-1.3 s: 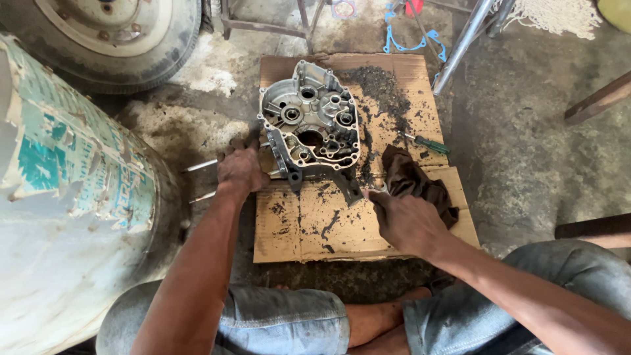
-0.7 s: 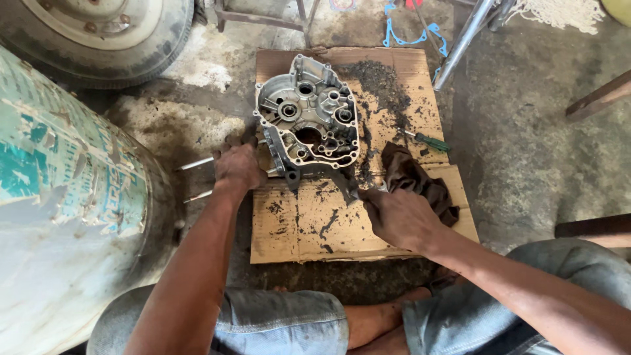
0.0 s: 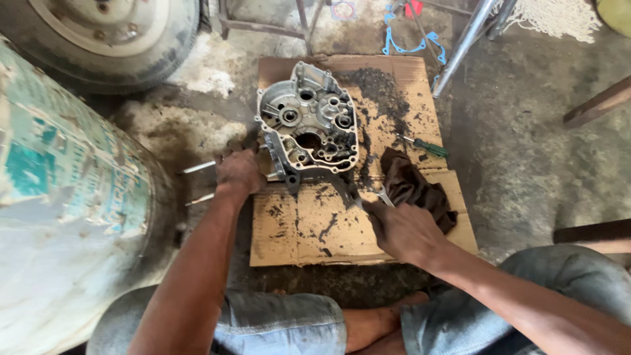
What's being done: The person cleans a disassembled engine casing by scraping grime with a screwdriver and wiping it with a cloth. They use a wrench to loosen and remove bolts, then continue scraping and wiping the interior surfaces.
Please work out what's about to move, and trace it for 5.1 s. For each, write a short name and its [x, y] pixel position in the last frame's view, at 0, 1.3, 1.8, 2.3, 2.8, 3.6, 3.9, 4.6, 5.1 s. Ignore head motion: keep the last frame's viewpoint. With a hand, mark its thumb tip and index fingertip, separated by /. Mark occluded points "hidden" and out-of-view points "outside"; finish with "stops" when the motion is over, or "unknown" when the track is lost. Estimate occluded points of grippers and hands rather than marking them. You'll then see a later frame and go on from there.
flat metal scraper tool: [377, 199] [368, 200] [369, 192] [370, 193] [370, 192] [365, 194] [365, 194] [371, 193] [366, 191]
left hand: [250, 180]/[248, 162] [251, 179]/[254, 143] [249, 176]/[253, 150] [243, 174]/[249, 166] [248, 174]/[252, 153] [253, 180]/[255, 138] stops
right hand: [375, 218]/[365, 200] [365, 221]/[358, 196] [373, 207]/[363, 185] [377, 209]/[365, 189] [376, 204]/[366, 186] [365, 200]/[359, 186] [366, 203]/[361, 188] [370, 199]/[365, 189] [371, 202]/[361, 188]

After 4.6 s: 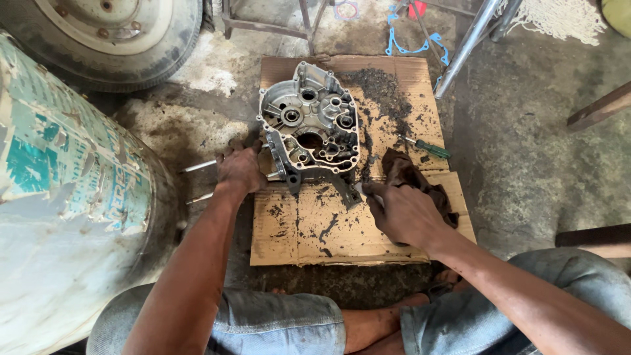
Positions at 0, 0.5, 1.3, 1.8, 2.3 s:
flat metal scraper tool: [374, 194] [368, 193] [383, 189] [365, 191] [359, 188]
dark brown cloth: [418, 183] [418, 183] [403, 197] [420, 190] [420, 190]
left hand: [248, 180]/[259, 143] [249, 182]/[259, 141] [254, 177]/[254, 153] [250, 176]/[253, 161] [258, 177]/[258, 144]
right hand: [372, 201]/[367, 190] [373, 204]/[364, 189] [379, 192]/[369, 180] [382, 195]/[364, 176] [355, 191]/[353, 179]

